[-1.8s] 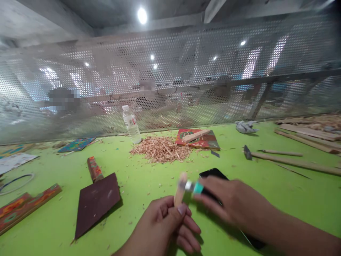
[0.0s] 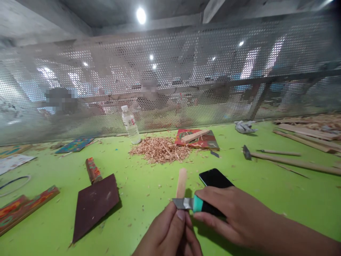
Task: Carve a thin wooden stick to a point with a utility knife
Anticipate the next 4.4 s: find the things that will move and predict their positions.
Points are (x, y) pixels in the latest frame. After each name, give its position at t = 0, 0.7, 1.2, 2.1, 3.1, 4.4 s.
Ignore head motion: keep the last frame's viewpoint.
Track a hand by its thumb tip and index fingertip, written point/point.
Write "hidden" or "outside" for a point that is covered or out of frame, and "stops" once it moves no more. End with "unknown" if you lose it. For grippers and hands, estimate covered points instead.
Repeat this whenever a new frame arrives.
black and teal utility knife: (200, 205) (202, 185) (196, 190) (195, 201) (198, 187) (203, 163)
right hand: (197, 213)/(198, 208) (197, 194)/(200, 192) (190, 200)/(192, 192) (188, 211)/(194, 206) (191, 194)/(198, 193) (200, 170)/(203, 171)

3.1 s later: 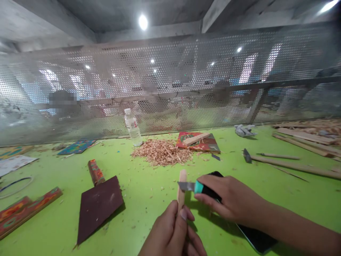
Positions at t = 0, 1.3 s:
black and teal utility knife: (201, 188) (206, 166)
right hand: (195, 195)/(201, 195) (203, 172)/(205, 174)

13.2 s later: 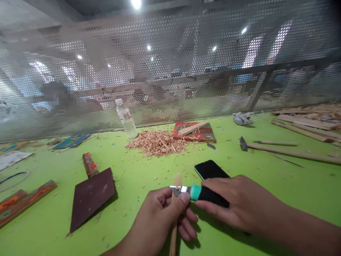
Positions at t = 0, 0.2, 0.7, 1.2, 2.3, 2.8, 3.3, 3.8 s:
thin wooden stick: (174, 226) (174, 217) (174, 225) (174, 226) (173, 217) (172, 225) (172, 218) (172, 200)
black and teal utility knife: (200, 193) (205, 160) (198, 196) (201, 196) (201, 182) (197, 191) (200, 176) (200, 190)
left hand: (193, 190)/(193, 210) (191, 189)/(190, 211) (197, 198)/(193, 209) (197, 196)/(193, 213) (191, 191)/(189, 198) (189, 183)/(190, 206) (180, 182)/(186, 193) (190, 188)/(190, 194)
right hand: (197, 201)/(206, 199) (200, 171)/(210, 174) (195, 203)/(208, 204) (198, 205)/(212, 206) (197, 190)/(209, 192) (193, 199)/(202, 197) (198, 180)/(206, 183) (196, 198)/(204, 197)

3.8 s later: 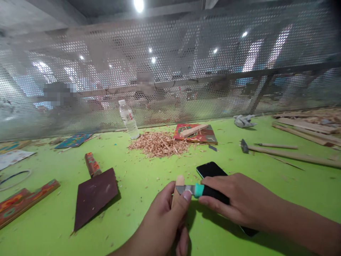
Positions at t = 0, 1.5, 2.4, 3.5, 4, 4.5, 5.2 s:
thin wooden stick: (175, 201) (173, 199) (171, 196) (172, 199) (170, 194) (176, 219) (178, 208)
black and teal utility knife: (203, 191) (200, 175) (197, 189) (199, 189) (197, 177) (201, 175) (200, 193)
left hand: (193, 188)/(193, 194) (190, 188)/(187, 196) (190, 182)/(189, 203) (193, 188)/(188, 205) (190, 183)/(181, 210) (192, 198)/(189, 203) (198, 203)/(196, 212)
right hand: (199, 198)/(207, 198) (195, 180)/(204, 184) (192, 198)/(200, 195) (195, 197)/(204, 196) (196, 184)/(205, 183) (197, 182)/(206, 183) (196, 202)/(207, 200)

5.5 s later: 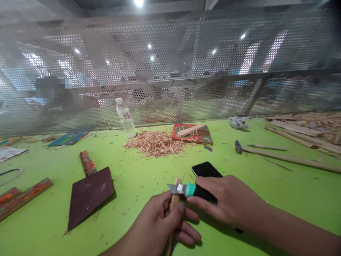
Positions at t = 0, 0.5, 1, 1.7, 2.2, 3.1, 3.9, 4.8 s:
thin wooden stick: (174, 205) (175, 204) (175, 195) (171, 217) (176, 216) (186, 210) (182, 202) (179, 205)
black and teal utility knife: (194, 190) (198, 189) (194, 200) (205, 166) (205, 175) (208, 182) (206, 179) (202, 197)
left hand: (194, 201)/(193, 208) (194, 200)/(192, 206) (199, 204)/(193, 210) (179, 188)/(191, 203) (183, 201)/(189, 192) (196, 213)/(189, 210) (192, 204)/(188, 208) (193, 206)/(192, 192)
right hand: (189, 196)/(201, 194) (192, 196)/(205, 197) (188, 211)/(203, 210) (200, 168)/(210, 175) (200, 180)/(208, 184) (201, 189)/(207, 192) (204, 185)/(202, 180) (200, 206)/(201, 200)

